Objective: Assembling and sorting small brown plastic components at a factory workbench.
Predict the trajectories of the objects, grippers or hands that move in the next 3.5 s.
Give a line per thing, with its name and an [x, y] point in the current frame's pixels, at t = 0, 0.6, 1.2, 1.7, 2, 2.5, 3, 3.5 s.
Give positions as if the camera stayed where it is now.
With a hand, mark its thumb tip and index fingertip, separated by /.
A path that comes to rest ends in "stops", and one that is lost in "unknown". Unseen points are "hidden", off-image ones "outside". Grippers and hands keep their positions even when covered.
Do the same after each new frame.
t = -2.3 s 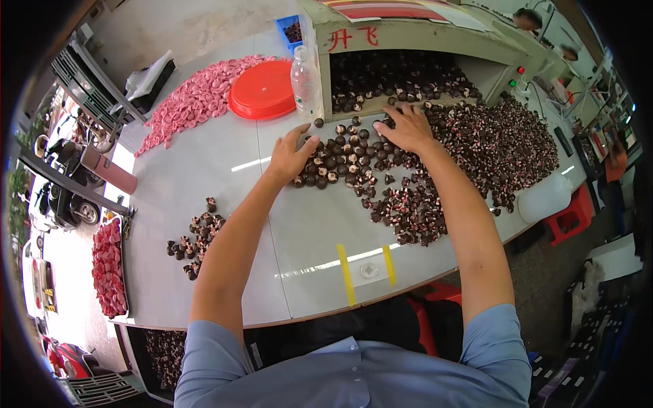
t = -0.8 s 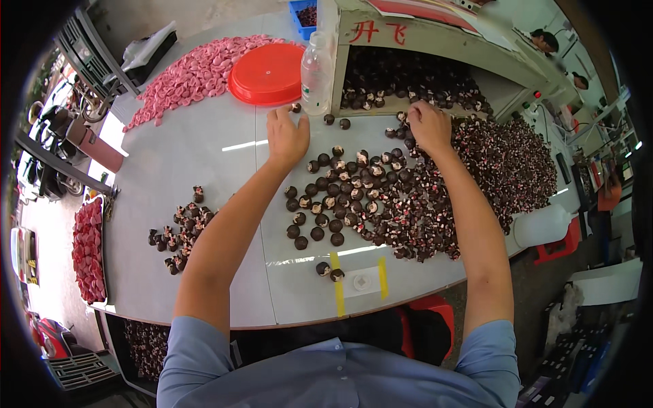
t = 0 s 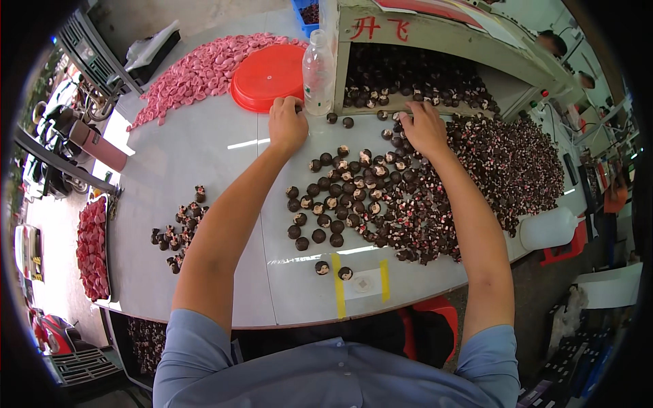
brown plastic doll head: [345, 273] [345, 273] [345, 273] [345, 273] [340, 279] [332, 289] [325, 297] [324, 297]
pile of brown doll heads: [342, 194] [335, 196] [325, 206] [325, 196] stops
left hand: [299, 113]/[297, 103] [331, 122]/[327, 111] [311, 158]/[309, 149] [308, 243]/[311, 224] [338, 282]/[358, 269] [333, 296]/[344, 289] [328, 300]/[333, 292] [326, 300]/[332, 291]
right hand: [400, 115]/[404, 105] [343, 131]/[344, 114] [315, 164]/[311, 152] [388, 175]/[380, 157] [438, 237]/[436, 226] [406, 256]/[413, 244] [401, 244]/[412, 244] [418, 263]/[425, 251]

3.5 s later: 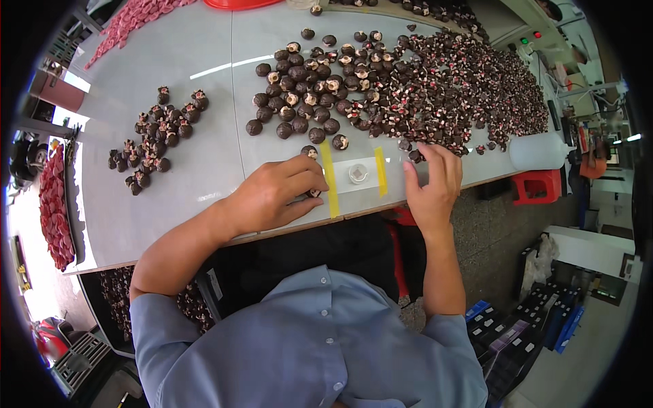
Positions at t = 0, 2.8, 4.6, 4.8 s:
brown plastic doll head: [314, 192] [317, 182] [324, 198] [326, 205]
small brown and red doll body: [417, 156] [378, 177] [338, 199] [337, 198]
left hand: [314, 201]/[322, 187] [322, 195]/[327, 170] [333, 216]/[332, 186] [336, 223]/[340, 192]
right hand: [413, 161]/[422, 147] [392, 181]/[381, 167] [346, 208]/[345, 190] [339, 211]/[356, 179]

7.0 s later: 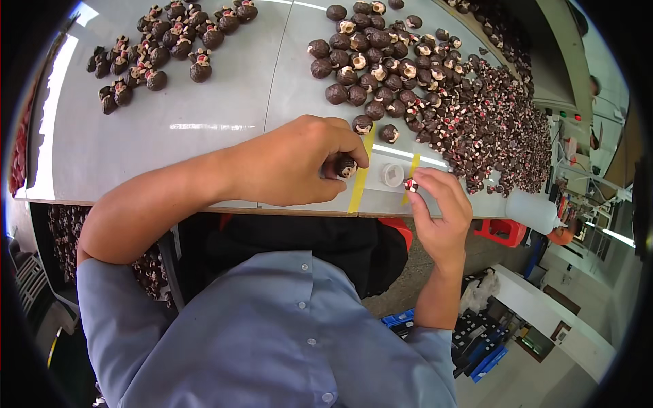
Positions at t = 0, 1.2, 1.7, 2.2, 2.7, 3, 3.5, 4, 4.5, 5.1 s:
brown plastic doll head: [346, 167] [358, 178] [359, 186] [354, 194] [279, 111] [225, 71] stops
small brown and red doll body: [410, 185] [408, 192] [378, 193] [371, 191] [274, 95] [224, 57] stops
brown plastic doll head: [362, 124] [362, 124] [362, 124] [362, 124] [362, 124] [362, 124] [363, 131] [364, 136] [365, 140] [349, 165]
small brown and red doll body: hidden hidden hidden hidden hidden [445, 180] [442, 193] [451, 173] [446, 162] [421, 188]
left hand: [341, 184]/[357, 164] [351, 198]/[356, 171] [352, 204]/[360, 177] [356, 217]/[366, 179] [279, 117]/[258, 93] [234, 79]/[216, 46] [351, 144]/[356, 137] [355, 136]/[354, 127] [359, 164]/[369, 143] [341, 179]/[358, 158]
right hand: [411, 190]/[418, 175] [408, 198]/[415, 181] [373, 197]/[386, 184] [361, 201]/[379, 179] [457, 186]/[463, 177] [444, 185]/[450, 174] [439, 192]/[443, 179] [438, 169]/[440, 159] [441, 162]/[442, 152] [417, 196]/[424, 178]

